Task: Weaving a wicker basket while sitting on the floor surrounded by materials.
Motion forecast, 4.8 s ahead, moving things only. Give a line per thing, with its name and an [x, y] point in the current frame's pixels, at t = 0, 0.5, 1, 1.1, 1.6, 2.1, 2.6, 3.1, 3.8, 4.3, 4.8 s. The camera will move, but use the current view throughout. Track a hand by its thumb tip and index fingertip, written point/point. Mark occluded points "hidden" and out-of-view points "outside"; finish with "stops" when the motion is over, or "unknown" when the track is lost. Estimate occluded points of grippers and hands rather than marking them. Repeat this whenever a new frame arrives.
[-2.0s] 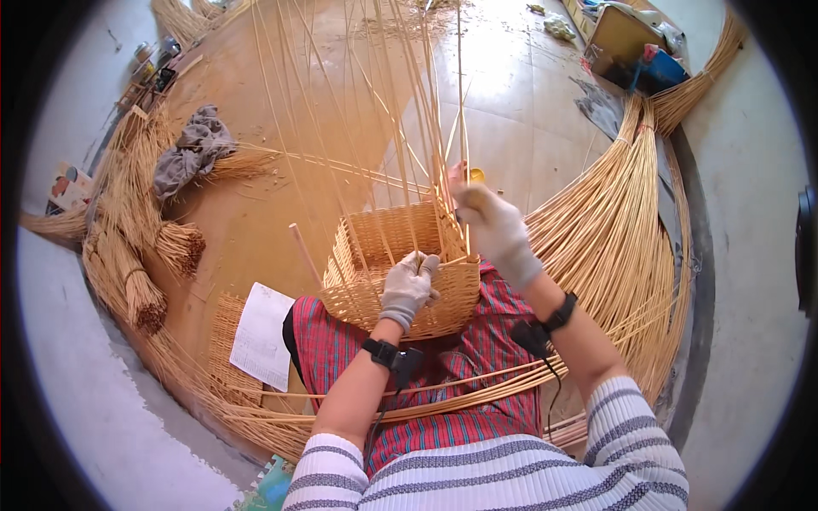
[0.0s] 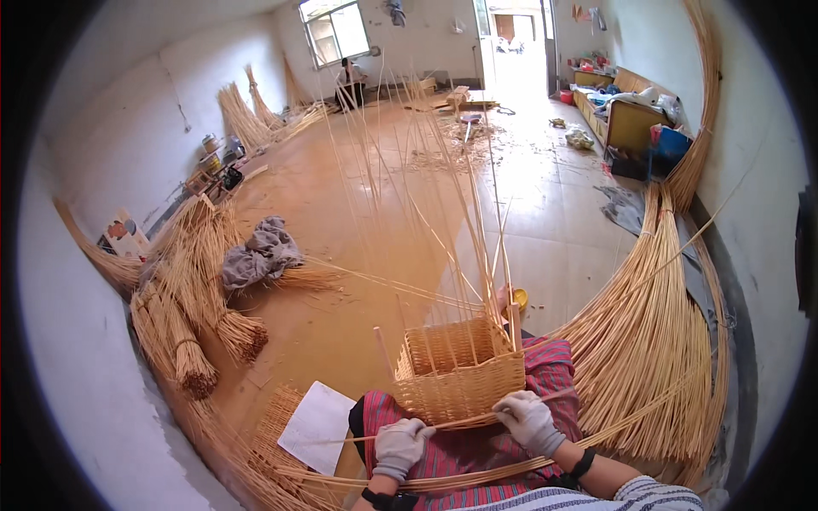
long wicker strand: [479, 418] [564, 356] [558, 351] [558, 349] [560, 343] [430, 244] [574, 309] [485, 259] [593, 260] stops
long wicker strand: hidden hidden hidden hidden hidden hidden hidden hidden [468, 374] [458, 355] [484, 354]
left hand: [440, 432]/[430, 432] [431, 405]/[430, 401] [454, 387]/[439, 375] [443, 381]/[429, 368] [437, 375]/[426, 361] [471, 356]/[471, 367] [473, 349]/[465, 355] [504, 349]/[506, 356] [413, 410]/[414, 405] [412, 378]/[401, 363] [416, 374]/[403, 356]
right hand: [497, 417]/[499, 414] [545, 365]/[540, 361] [558, 355]/[562, 349] [561, 353]/[565, 348] [563, 351]/[568, 346] [455, 273]/[445, 251] [515, 362]/[516, 354] [503, 287]/[510, 277] [547, 379]/[545, 374] [549, 338]/[550, 336] [541, 356]/[542, 357]

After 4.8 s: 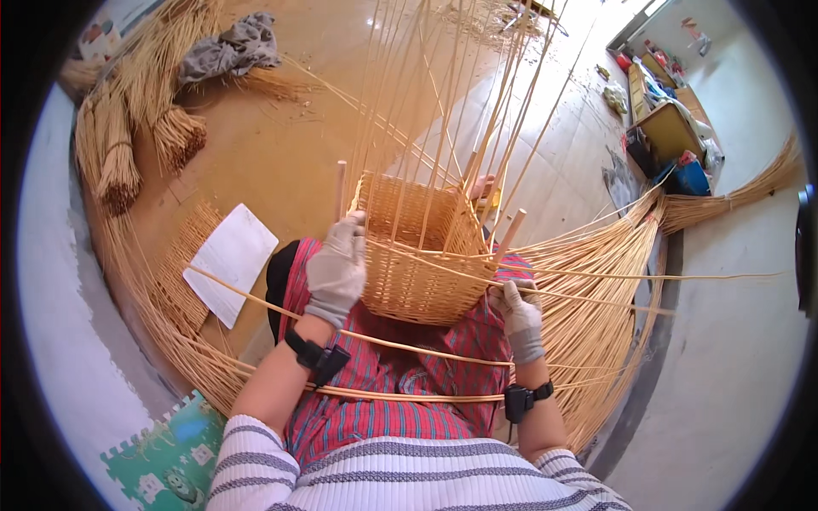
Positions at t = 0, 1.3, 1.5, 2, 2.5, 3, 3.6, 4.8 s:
long wicker strand: [518, 287] [532, 260] [496, 213] [593, 247] [604, 292] stops
left hand: [366, 241]/[359, 212] [444, 231]/[436, 223] [450, 254]/[442, 258] [471, 242]/[452, 247] [430, 264]/[427, 248] [393, 318]/[383, 304] [393, 317]/[383, 303] [538, 300]/[559, 123]
right hand: [510, 282]/[510, 283] [518, 257]/[534, 252] [497, 219]/[517, 196] [540, 258]/[530, 259] [504, 307]/[518, 286] [475, 324]/[478, 318] stops

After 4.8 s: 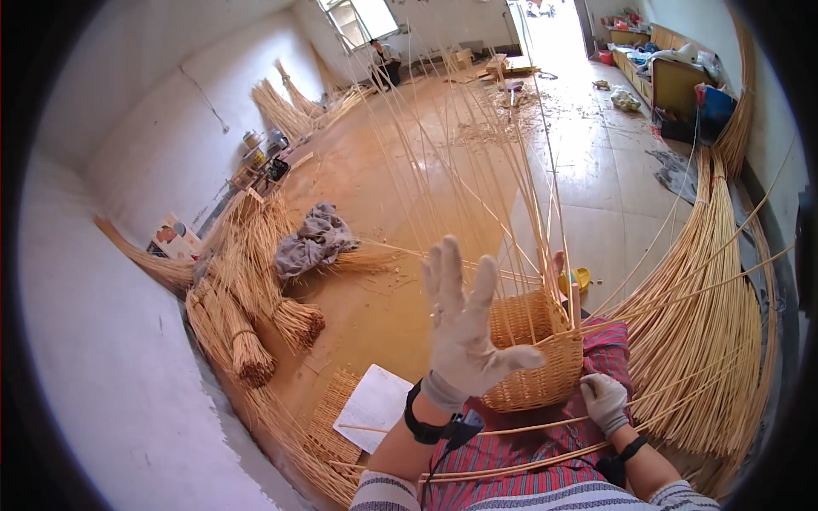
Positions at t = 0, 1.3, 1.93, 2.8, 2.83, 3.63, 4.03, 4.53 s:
woven wicker basket: [527, 351] [527, 351] [527, 351] [517, 353] [518, 354] [514, 358] [511, 359] [518, 358]
left hand: [543, 351]/[486, 253] [430, 350]/[341, 283] [550, 233]/[542, 247] [458, 361]/[454, 357] [457, 360]/[454, 357] [453, 374]/[458, 369] [453, 372]/[451, 363] [460, 380]/[450, 365]
right hand: [584, 385]/[586, 381] [583, 384]/[585, 380] [581, 386]/[583, 382] [578, 385]/[580, 382] [577, 386]/[579, 383] [573, 386]/[575, 384] [573, 385]/[577, 383] [546, 425]/[549, 417]

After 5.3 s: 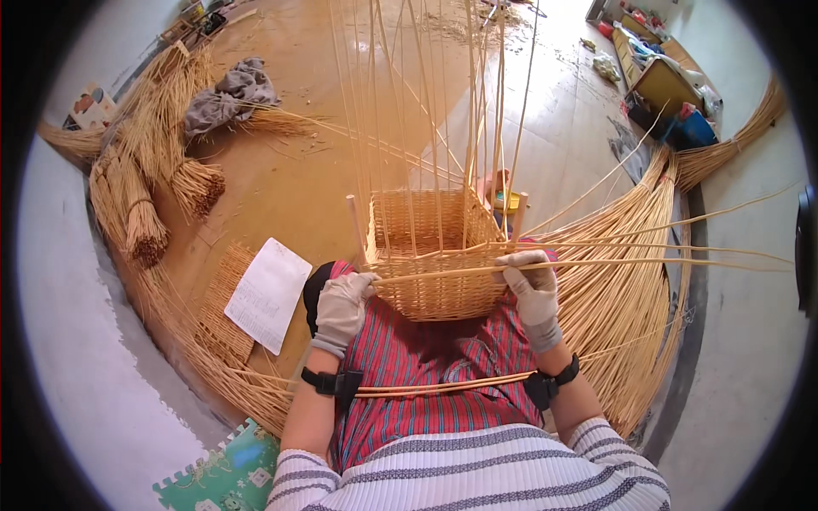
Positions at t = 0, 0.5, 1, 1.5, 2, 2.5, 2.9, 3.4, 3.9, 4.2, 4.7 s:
long wicker strand: [550, 264] [557, 273] [560, 260] [558, 236] [511, 201] [527, 211] [572, 245] [438, 98] [582, 245] [585, 207] [512, 123]
left hand: [366, 290]/[374, 278] [372, 270]/[364, 245] [366, 267]/[360, 248] [410, 259]/[406, 263] [410, 246]/[403, 259] [420, 245]/[401, 260] [399, 230]/[399, 223] [457, 235]/[453, 252] [468, 234]/[448, 253] [445, 220]/[438, 217] [494, 238]/[486, 247]
right hand: [507, 272]/[514, 261] [562, 269]/[564, 273] [546, 257]/[553, 259] [539, 231]/[545, 233] [502, 194]/[502, 170] [494, 229]/[479, 237] [538, 243]/[526, 242] [465, 162]/[466, 135] [531, 254]/[523, 247] [525, 231]/[522, 230] [525, 184]/[532, 172]

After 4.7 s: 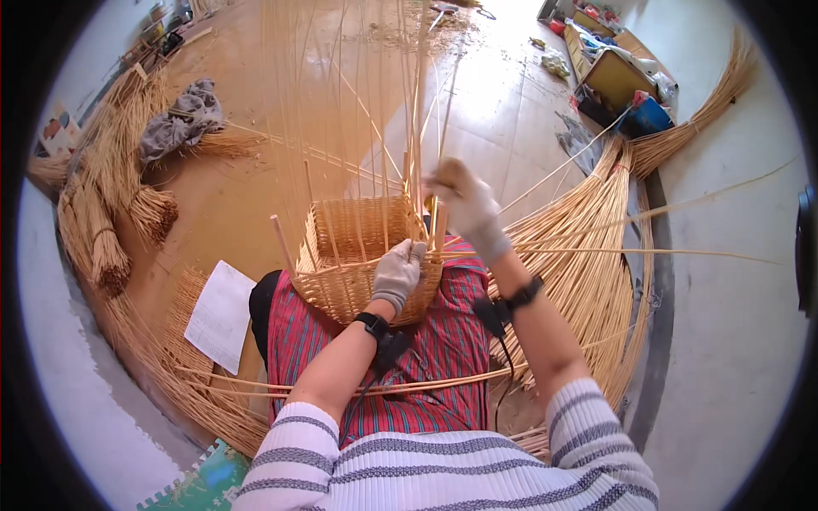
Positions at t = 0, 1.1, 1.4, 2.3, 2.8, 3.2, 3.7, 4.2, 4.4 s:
woven wicker basket: [368, 261] [373, 251] [375, 254] [374, 253] [380, 256] [384, 272] [403, 279] [373, 268] [367, 266]
long wicker strand: [422, 128] [520, 216] [533, 212] hidden hidden hidden hidden hidden hidden
long wicker strand: hidden hidden hidden hidden hidden hidden hidden [430, 381] [401, 324]
left hand: [422, 245]/[416, 255] [441, 275]/[433, 234] [436, 268]/[436, 228] [388, 203]/[390, 205] [307, 235]/[293, 225] [330, 245]/[329, 238] [355, 302]/[325, 255] [360, 320]/[338, 274] [326, 337]/[327, 315]
right hand: [442, 188]/[449, 175] [506, 219]/[509, 212] [520, 218]/[523, 207] [419, 256]/[437, 244] [435, 231]/[447, 229] [452, 236]/[472, 225] [395, 380]/[385, 361] [398, 394]/[397, 388] [445, 324]/[445, 318]

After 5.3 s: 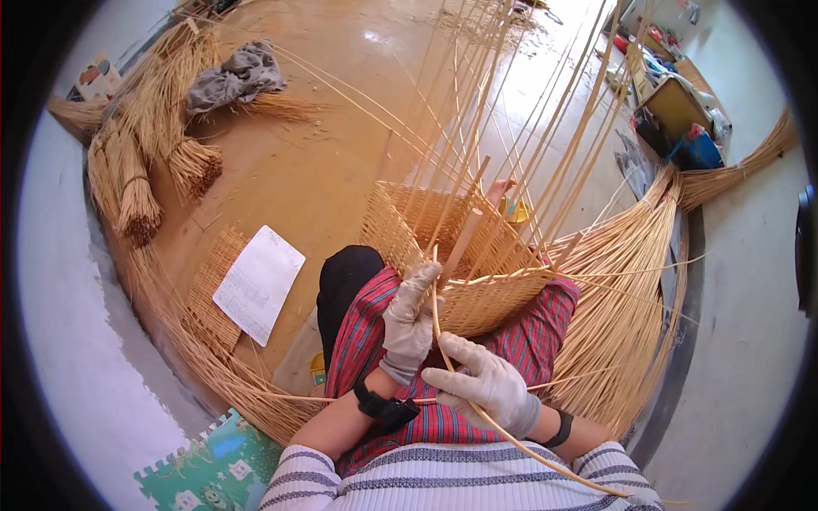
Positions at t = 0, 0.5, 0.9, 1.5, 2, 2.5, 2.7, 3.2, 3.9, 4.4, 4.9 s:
woven wicker basket: [452, 255] [451, 257] [469, 260] [475, 257] [470, 257] [468, 258] [472, 256] [469, 258] [468, 260] [435, 248] [433, 245]
long wicker strand: [492, 424] [510, 403] [494, 429] [525, 353] [539, 280] [523, 305] [530, 387] [406, 157] [509, 271] [528, 241] [504, 194]
left hand: [435, 300]/[433, 267] [435, 311]/[432, 272] [405, 291]/[417, 269] [394, 237]/[417, 270] [430, 287]/[416, 274] [433, 292]/[418, 279] [437, 291]/[420, 280] [426, 282]/[414, 281] [431, 282]/[414, 284] [393, 215]/[377, 230] [436, 230]/[429, 239]
right hand: [439, 398]/[430, 373] [455, 372]/[452, 356] [431, 383]/[430, 367] [455, 321]/[469, 333] [456, 283]/[466, 292] [455, 290]/[463, 299] [458, 312]/[467, 301] [421, 236]/[430, 184] [491, 268]/[493, 260] [503, 233]/[503, 225] [490, 201]/[496, 191]

